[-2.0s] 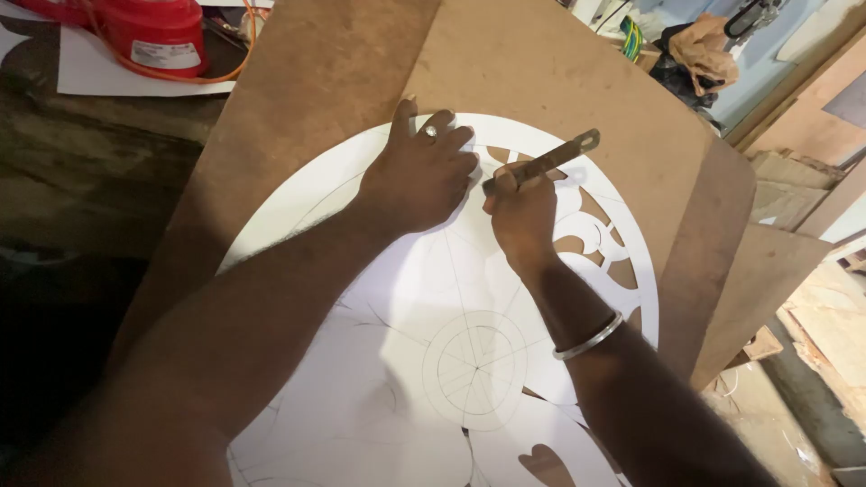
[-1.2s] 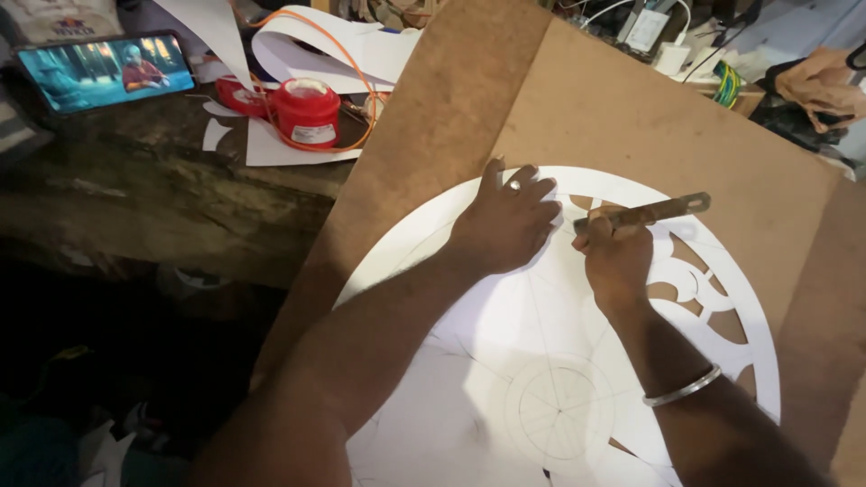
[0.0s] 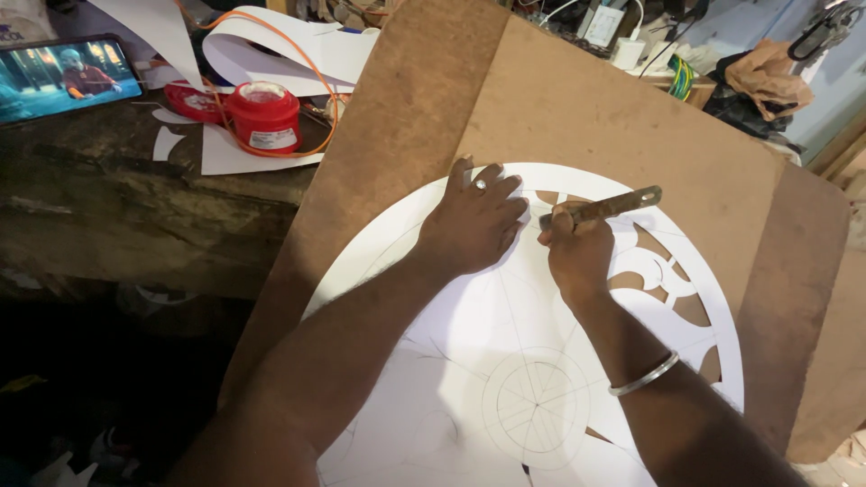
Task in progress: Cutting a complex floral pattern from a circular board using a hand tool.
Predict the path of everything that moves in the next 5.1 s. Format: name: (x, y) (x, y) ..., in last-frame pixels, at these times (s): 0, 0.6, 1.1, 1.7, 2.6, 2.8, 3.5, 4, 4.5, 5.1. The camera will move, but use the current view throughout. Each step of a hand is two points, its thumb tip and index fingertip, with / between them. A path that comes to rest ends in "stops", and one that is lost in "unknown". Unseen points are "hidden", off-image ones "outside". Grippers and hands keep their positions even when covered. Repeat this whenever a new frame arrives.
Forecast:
flat metal cutting blade: (602, 208) (599, 199) (587, 198) (618, 203) (615, 199) (616, 201) (616, 203) (618, 201) (620, 212) (654, 225)
left hand: (521, 224)/(521, 206) (522, 225)/(522, 208) (517, 222)/(517, 205) (515, 228)/(515, 204) (514, 228)/(516, 204) (515, 229)/(518, 204) (519, 231)/(520, 205) (518, 235)/(524, 206) (532, 237)/(532, 222) (526, 219)/(529, 212)
right hand: (560, 211)/(551, 219) (560, 210)/(549, 223) (547, 211)/(541, 229) (578, 215)/(571, 219) (573, 214)/(568, 221) (574, 213)/(570, 223) (575, 214)/(567, 224) (577, 212)/(569, 219) (578, 222)/(565, 223) (615, 219)/(598, 218)

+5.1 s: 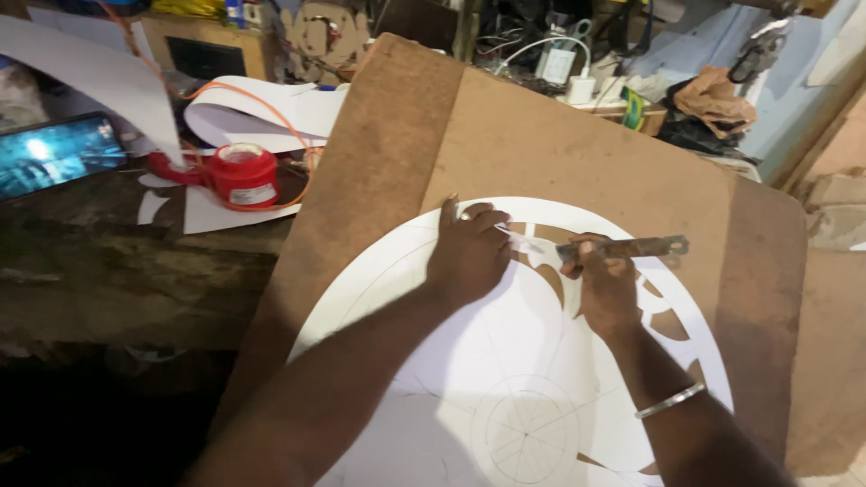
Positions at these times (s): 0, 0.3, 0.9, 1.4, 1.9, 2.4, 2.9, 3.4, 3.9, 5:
flat metal cutting blade: (624, 248) (622, 247) (626, 244) (627, 251) (638, 241) (690, 330) (592, 413) (627, 374) (618, 397) (566, 226)
white floral-pattern paper sheet: (525, 434) (525, 434) (525, 434) (525, 434) (525, 434) (525, 434) (534, 432) (575, 407) (570, 419) (538, 431)
left hand: (504, 250)/(506, 243) (507, 258)/(507, 251) (348, 118)/(320, 85) (466, 236)/(460, 208) (492, 279)/(496, 237) (494, 281)/(497, 238) (493, 281)/(495, 239) (493, 275)/(486, 233) (495, 284)/(490, 241) (501, 298)/(505, 260)
right hand: (587, 244)/(572, 244) (584, 240)/(567, 245) (584, 241)/(573, 241) (586, 246)/(573, 249) (612, 233)/(596, 236) (640, 323)/(626, 315) (599, 405)/(580, 359) (629, 363)/(596, 328) (617, 378)/(593, 341) (529, 239)/(528, 237)

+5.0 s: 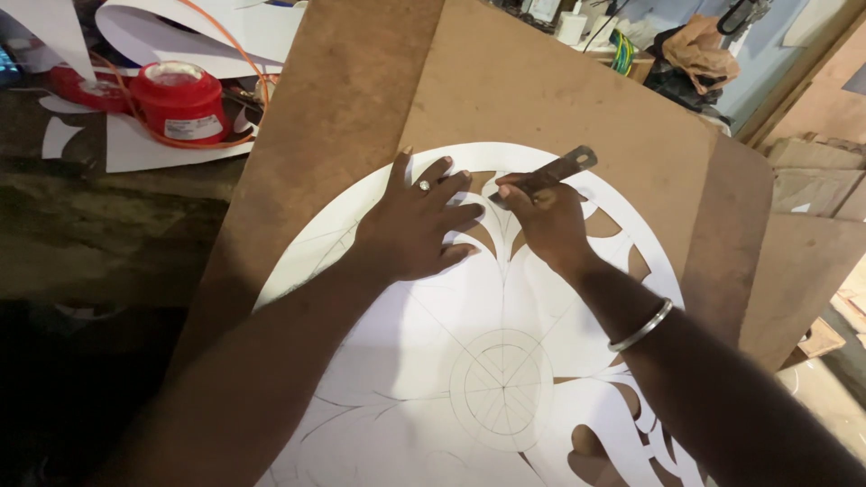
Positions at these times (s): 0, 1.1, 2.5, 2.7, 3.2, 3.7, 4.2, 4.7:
flat metal cutting blade: (544, 177) (537, 182) (524, 169) (526, 170) (526, 177) (533, 181) (538, 188) (544, 195)
right hand: (504, 189)/(502, 187) (499, 193)/(500, 193) (494, 194)/(500, 200) (496, 193)/(500, 199) (497, 200)/(502, 208) (502, 205)/(504, 215) (504, 212)/(507, 219) (507, 220)/(509, 226)

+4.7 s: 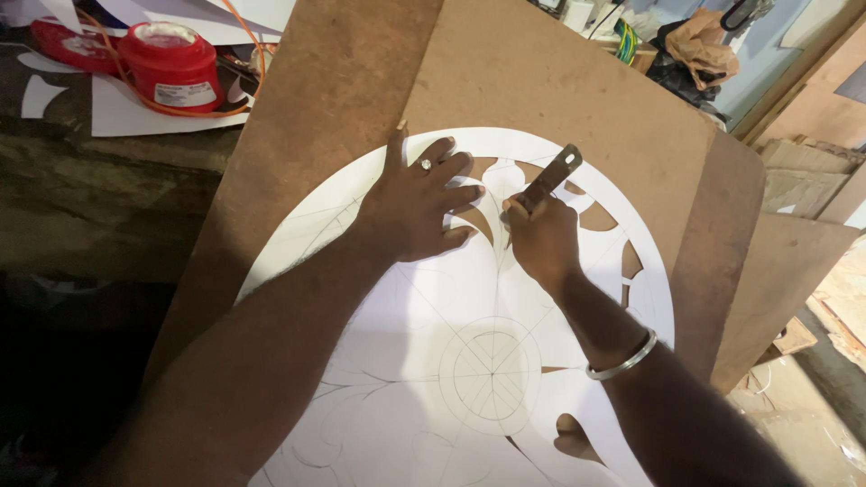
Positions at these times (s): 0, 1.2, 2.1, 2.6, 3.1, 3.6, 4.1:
flat metal cutting blade: (547, 180) (519, 158) (519, 147) (526, 151) (534, 157) (539, 166) (547, 174)
right hand: (509, 203)/(510, 209) (489, 177)/(496, 180) (491, 176)/(502, 187) (496, 180)/(501, 190) (502, 184)/(506, 190) (504, 191)/(509, 195) (508, 195)/(508, 207)

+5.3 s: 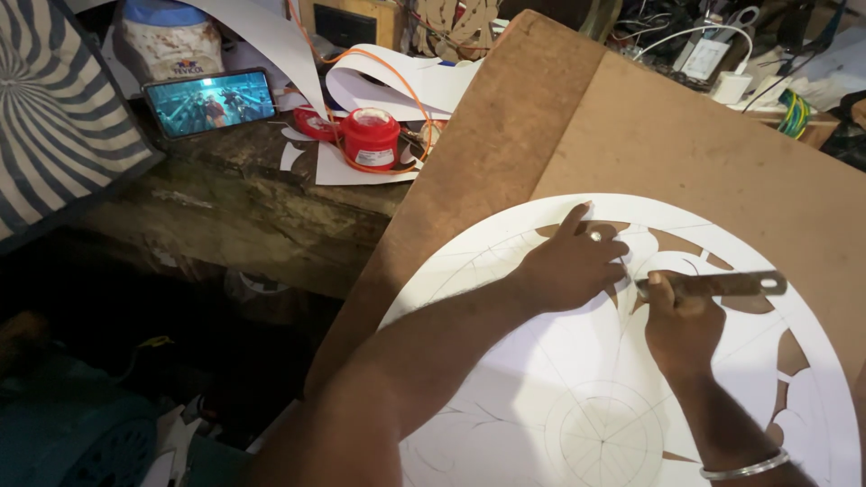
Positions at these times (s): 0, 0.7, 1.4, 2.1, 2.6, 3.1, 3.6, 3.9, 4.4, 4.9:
flat metal cutting blade: (710, 284) (714, 292) (712, 290) (725, 297) (719, 295) (697, 291) (825, 219) (799, 206) (748, 260) (743, 261)
white floral-pattern paper sheet: (604, 440) (604, 440) (604, 440) (604, 440) (604, 440) (604, 440) (644, 429) (675, 415) stops
left hand: (613, 286)/(614, 278) (611, 287)/(611, 279) (620, 280)/(616, 276) (590, 303)/(613, 279) (601, 294)/(620, 247) (604, 293)/(620, 237) (608, 286)/(617, 226) (613, 277)/(613, 218) (616, 283)/(613, 225) (614, 280)/(615, 227)
right hand: (657, 279)/(652, 281) (660, 281)/(655, 282) (657, 280)/(654, 286) (669, 285)/(659, 291) (664, 285)/(658, 279) (671, 265)/(663, 247) (777, 207)/(751, 224) (735, 205)/(722, 197) (697, 249)/(687, 239) (692, 251)/(681, 244)

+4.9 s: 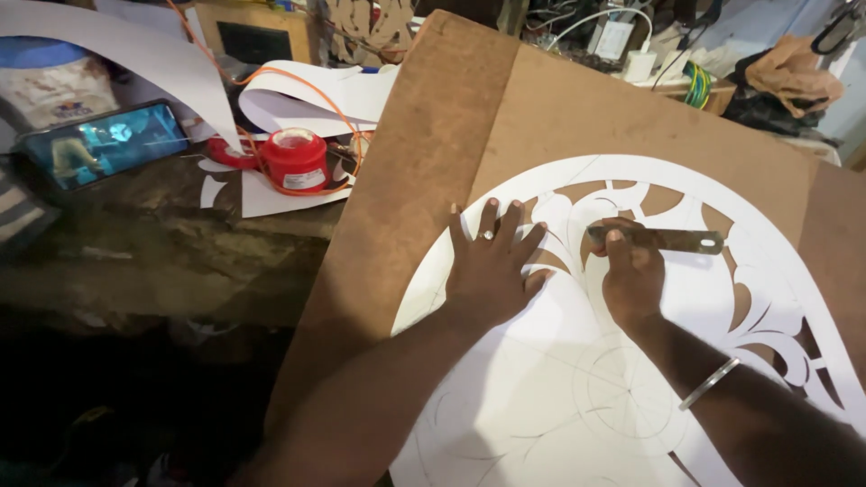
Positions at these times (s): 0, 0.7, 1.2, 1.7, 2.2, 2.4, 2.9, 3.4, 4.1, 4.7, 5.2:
flat metal cutting blade: (656, 238) (641, 245) (643, 207) (619, 219) (615, 219) (614, 218) (616, 217) (609, 213) (603, 216) (601, 218) (595, 222)
white floral-pattern paper sheet: (628, 390) (628, 390) (623, 408) (621, 417) stops
left hand: (546, 275)/(539, 224) (539, 235)/(529, 185) (536, 239)/(525, 190) (533, 242)/(525, 192) stops
right hand: (612, 235)/(602, 229) (590, 245)/(582, 241) (597, 214)/(590, 216) (573, 222)/(571, 228) (572, 224)/(571, 230) (571, 223)/(571, 228) (572, 223)/(569, 230) (569, 223)/(570, 225) (565, 229)/(565, 230) (565, 237)/(561, 240) (557, 243)/(559, 251)

